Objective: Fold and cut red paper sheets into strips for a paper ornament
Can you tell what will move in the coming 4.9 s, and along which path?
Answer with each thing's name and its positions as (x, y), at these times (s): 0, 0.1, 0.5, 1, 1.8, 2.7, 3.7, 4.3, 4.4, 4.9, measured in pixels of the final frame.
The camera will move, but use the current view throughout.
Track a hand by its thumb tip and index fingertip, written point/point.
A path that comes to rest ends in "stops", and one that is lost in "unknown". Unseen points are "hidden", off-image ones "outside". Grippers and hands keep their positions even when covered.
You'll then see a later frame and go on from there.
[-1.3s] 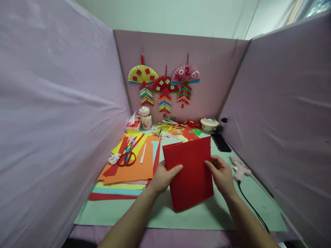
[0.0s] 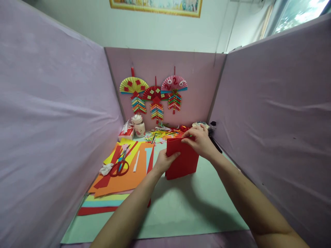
stack of red paper sheets: (183, 158) (183, 159) (182, 162) (184, 162) (185, 165) (191, 180) (202, 198) (201, 195) (201, 192) (191, 173)
left hand: (180, 152)/(180, 149) (181, 153)/(180, 148) (180, 143)/(184, 136) (180, 144)/(182, 137) (182, 160)/(183, 152) (191, 181)/(194, 171) (196, 198)/(200, 188) (196, 199)/(200, 183) (193, 202)/(198, 184) (170, 176)/(171, 173)
right hand: (182, 138)/(183, 140) (182, 138)/(184, 140) (183, 139)/(184, 142) (182, 141)/(183, 142) (184, 142)/(186, 145) (202, 145)/(203, 147) (199, 160)/(201, 158) (197, 154)/(199, 153) (199, 151)/(202, 150) (214, 150)/(217, 150)

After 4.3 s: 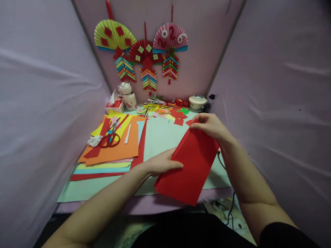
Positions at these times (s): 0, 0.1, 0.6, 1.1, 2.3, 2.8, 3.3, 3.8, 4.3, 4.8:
stack of red paper sheets: (190, 164) (190, 161) (182, 145) (180, 136) (187, 158) stops
left hand: (185, 167)/(190, 153) (181, 170)/(188, 154) (159, 147)/(161, 145) (158, 140)/(160, 140) (169, 152)/(171, 149) (170, 155)/(173, 153) (170, 156)/(174, 150) (171, 155)/(174, 153) (175, 157)/(172, 157) (172, 153)/(176, 160)
right hand: (190, 125)/(192, 125) (193, 123)/(195, 122) (208, 122)/(211, 122) (206, 122)/(207, 117) (167, 140)/(167, 143) (168, 142)/(170, 146) (168, 144)/(166, 145) (167, 143)/(168, 147) (168, 141)/(170, 145) (173, 135)/(175, 139)

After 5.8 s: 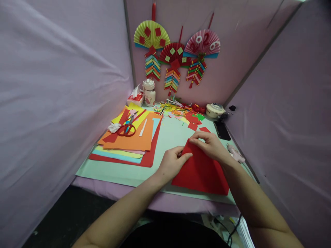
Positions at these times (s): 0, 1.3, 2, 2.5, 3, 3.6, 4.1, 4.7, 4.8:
stack of red paper sheets: (203, 169) (204, 170) (210, 172) (213, 173) (213, 173) (214, 173) (215, 173) (210, 178) (210, 180)
left hand: (191, 154)/(191, 154) (188, 155)/(192, 156) (185, 159)/(192, 157) (185, 158)/(192, 157) (185, 160)/(193, 158) (186, 159)/(193, 157) (185, 158)/(192, 155) (189, 159)/(192, 154) (191, 160)/(193, 157)
right hand: (190, 140)/(190, 143) (192, 140)/(190, 142) (193, 148)/(191, 151) (192, 151)/(191, 154) (193, 151)/(192, 155) (193, 152)/(192, 155) (195, 151)/(194, 153) (200, 145)/(200, 148) (200, 144)/(200, 147)

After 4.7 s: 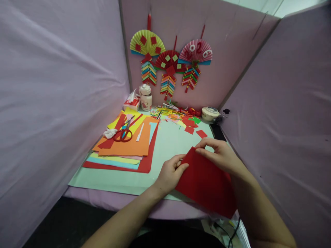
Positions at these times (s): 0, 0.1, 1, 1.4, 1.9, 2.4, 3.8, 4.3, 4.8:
stack of red paper sheets: (208, 183) (208, 184) (204, 183) (204, 184) (205, 182) (207, 176) (203, 163) (204, 162) (204, 165)
left hand: (187, 164)/(189, 158) (188, 165)/(190, 162) (184, 163)/(188, 165) (184, 162)/(187, 164) (180, 162)/(183, 163) (181, 151)/(181, 153) (186, 155)/(187, 152) (186, 155)/(188, 153) (181, 148)/(182, 148)
right hand: (197, 150)/(197, 152) (197, 149)/(197, 151) (194, 149)/(194, 152) (193, 150)/(193, 153) (190, 151)/(189, 155) (185, 152)/(185, 155) (192, 154)/(195, 157) (192, 155)/(196, 159) (189, 148)/(188, 150)

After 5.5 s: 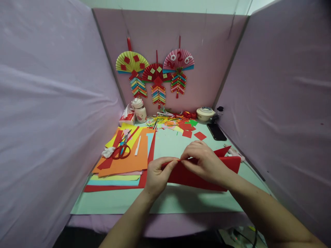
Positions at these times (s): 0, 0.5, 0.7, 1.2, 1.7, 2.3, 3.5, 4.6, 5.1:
stack of red paper sheets: (201, 173) (200, 174) (191, 166) (191, 151) (193, 149) (202, 163) (190, 184) stops
left hand: (176, 161)/(179, 161) (175, 160)/(177, 158) (170, 158)/(172, 157) (168, 155)/(164, 144) (175, 157)/(186, 150) (188, 173)/(191, 173) (188, 173)/(191, 167) (185, 161)/(193, 170) (186, 164)/(191, 166)
right hand: (183, 160)/(183, 165) (183, 159)/(182, 160) (189, 160)/(186, 151) (190, 148)/(191, 151) (195, 152)/(194, 137) (212, 145)/(216, 148) (189, 151)/(187, 148) (186, 150)/(189, 151) (186, 150)/(189, 151)

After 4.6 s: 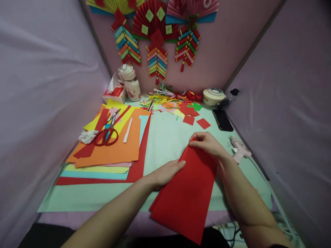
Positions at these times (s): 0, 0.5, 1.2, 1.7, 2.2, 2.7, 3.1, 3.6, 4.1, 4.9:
stack of red paper sheets: (188, 189) (187, 186) (185, 192) (183, 192) (184, 191) (185, 194) (185, 196) stops
left hand: (186, 160)/(194, 168) (186, 162)/(192, 163) (188, 162)/(194, 161) (186, 159)/(193, 160) (188, 162)/(194, 163) (188, 164)/(195, 164) (186, 159)/(191, 166) (187, 160)/(192, 166) (185, 157)/(185, 169) (184, 157)/(183, 168)
right hand: (189, 143)/(191, 145) (189, 144)/(191, 145) (186, 146)/(189, 146) (186, 146)/(187, 148) (187, 146)/(189, 149) (184, 154)/(186, 154) (184, 152)/(184, 153) (186, 149)/(186, 153) stops

